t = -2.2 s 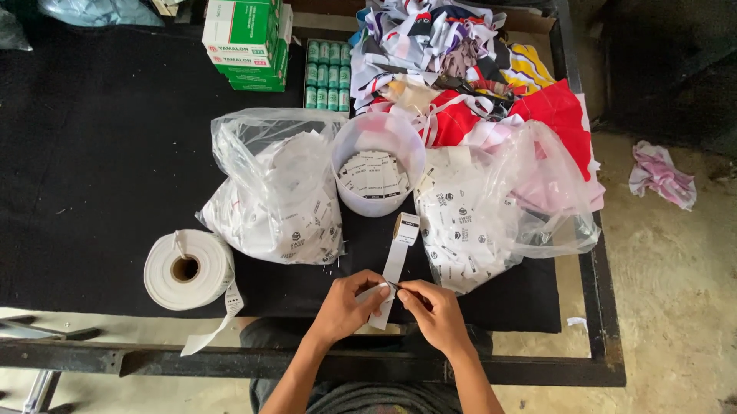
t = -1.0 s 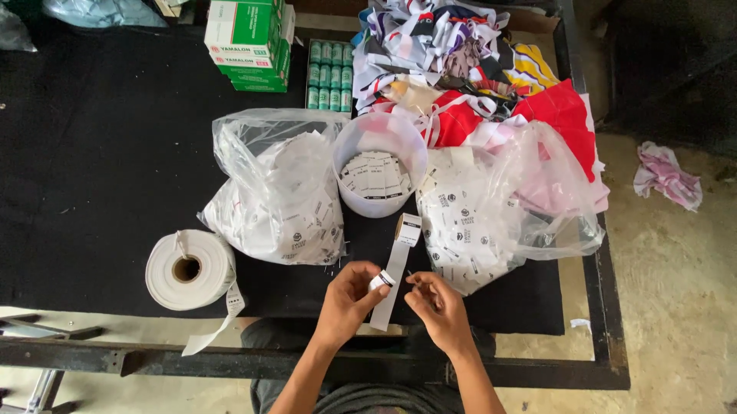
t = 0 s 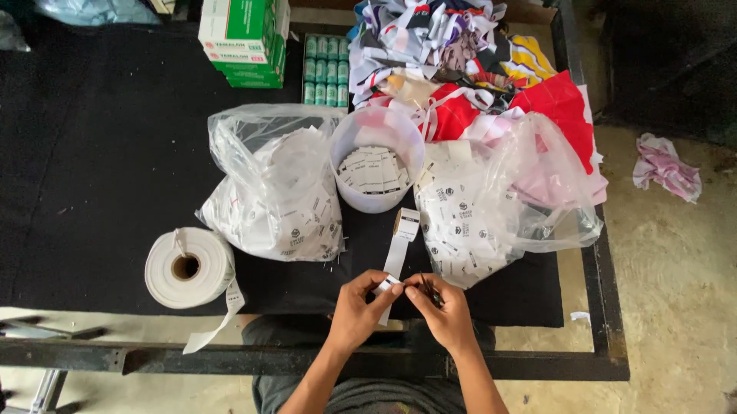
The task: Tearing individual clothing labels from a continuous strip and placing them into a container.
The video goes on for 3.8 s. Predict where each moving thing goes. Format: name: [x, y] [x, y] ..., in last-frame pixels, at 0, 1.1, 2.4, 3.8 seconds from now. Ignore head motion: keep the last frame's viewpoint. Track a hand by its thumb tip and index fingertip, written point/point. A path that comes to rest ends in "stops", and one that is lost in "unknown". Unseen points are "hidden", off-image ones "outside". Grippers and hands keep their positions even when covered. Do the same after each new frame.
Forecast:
red and green thread snips: [426, 290] [427, 289] [445, 280] [421, 286]
single white printed label: [388, 284] [392, 286] [365, 278] [369, 273]
left hand: [399, 285]/[397, 292] [404, 284]/[404, 289] [352, 261]/[357, 268] [367, 267]/[379, 276]
right hand: [410, 289]/[403, 288] [412, 287]/[411, 298] [434, 277]/[431, 282] [410, 290]/[414, 269]

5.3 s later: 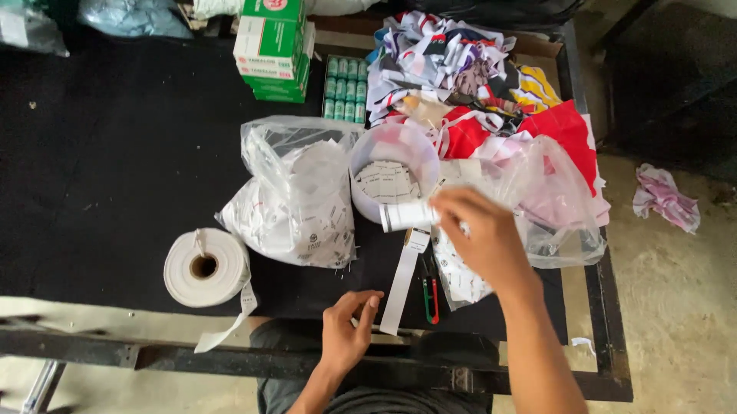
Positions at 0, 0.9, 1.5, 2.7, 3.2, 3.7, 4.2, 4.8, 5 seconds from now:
small roll of white clothing labels: [417, 239] [417, 239] [417, 239] [417, 239] [417, 239] [415, 242] [400, 271] [426, 266] [422, 266]
left hand: [375, 301]/[384, 296] [401, 307]/[398, 276] [402, 317]/[407, 284] [341, 284]/[344, 268] [331, 283]/[335, 269] [378, 294]/[387, 283] [376, 282]/[378, 248] [406, 317]/[399, 285] [400, 329]/[402, 306]
right hand: [439, 214]/[430, 208] [404, 201]/[393, 206] [392, 268]/[392, 287] [357, 367]/[357, 310] [343, 374]/[337, 362] [416, 257]/[418, 248] [403, 301]/[395, 296] [428, 287]/[420, 284] [421, 289]/[418, 300]

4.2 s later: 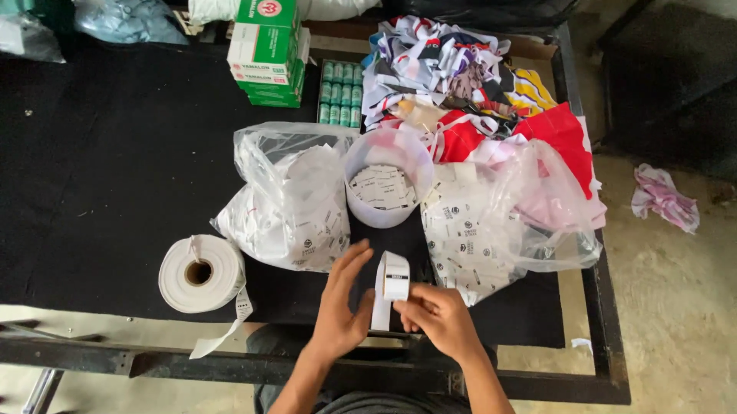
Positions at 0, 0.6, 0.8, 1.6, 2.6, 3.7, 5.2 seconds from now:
small roll of white clothing labels: [394, 276] [419, 271] [416, 271] [399, 301] [383, 332] [355, 298] [385, 295]
red and green thread snips: [424, 292] [424, 292] [424, 292] [424, 292] [424, 292] [387, 237] [390, 239]
left hand: [369, 287]/[371, 253] [400, 321]/[394, 289] [394, 334]/[396, 311] [393, 325]/[415, 296] [379, 328]/[390, 307] [346, 290]/[354, 277] [387, 301]/[380, 280]
right hand: [397, 306]/[390, 301] [422, 292]/[414, 289] [415, 293]/[412, 304] [406, 325]/[408, 337] [404, 326]/[392, 333] [402, 245]/[402, 226] [388, 312]/[390, 280]

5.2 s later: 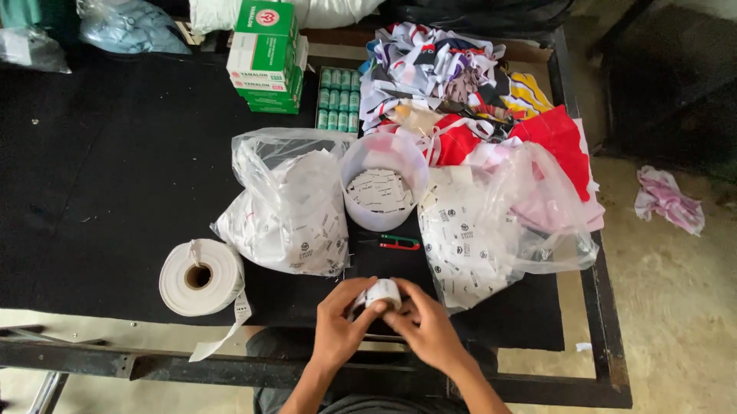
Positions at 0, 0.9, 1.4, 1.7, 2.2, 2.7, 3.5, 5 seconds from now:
small roll of white clothing labels: [381, 297] [410, 236] [415, 233] [412, 233] [412, 233] [412, 233] [398, 253] [403, 236]
red and green thread snips: [393, 243] [393, 243] [393, 243] [393, 243] [393, 243] [401, 279] [409, 298] [409, 298]
left hand: [384, 303]/[378, 283] [394, 301]/[392, 289] [397, 299]/[398, 293] [389, 289]/[391, 289] [395, 297]/[396, 300] [389, 314]/[389, 318] [371, 330]/[373, 335] [349, 345]/[338, 370]
right hand: [385, 314]/[388, 283] [426, 232]/[414, 224] [435, 241]/[424, 220] [411, 280]/[404, 266] [408, 274]/[412, 265] [407, 291]/[417, 296] [417, 283]/[418, 274] [412, 266]/[409, 231]

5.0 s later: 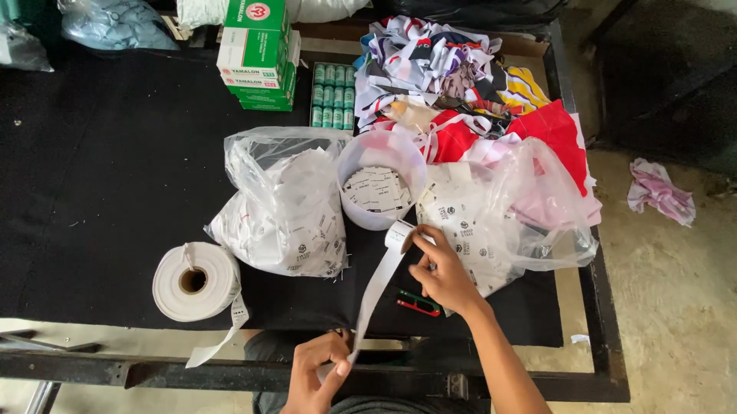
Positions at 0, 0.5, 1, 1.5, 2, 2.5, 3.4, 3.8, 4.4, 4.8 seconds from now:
left hand: [349, 350]/[337, 376] [361, 354]/[349, 384] [364, 350]/[354, 374] [357, 349]/[365, 362] [362, 347]/[364, 364] [359, 339]/[377, 336] [380, 298]/[380, 299] [383, 296]/[383, 299] stops
right hand: [410, 267]/[407, 231] [405, 244]/[413, 232] [412, 230]/[413, 222] [420, 292]/[404, 274] [405, 274]/[400, 243] [410, 321]/[374, 307] [388, 300]/[388, 282] [390, 299]/[389, 289] stops

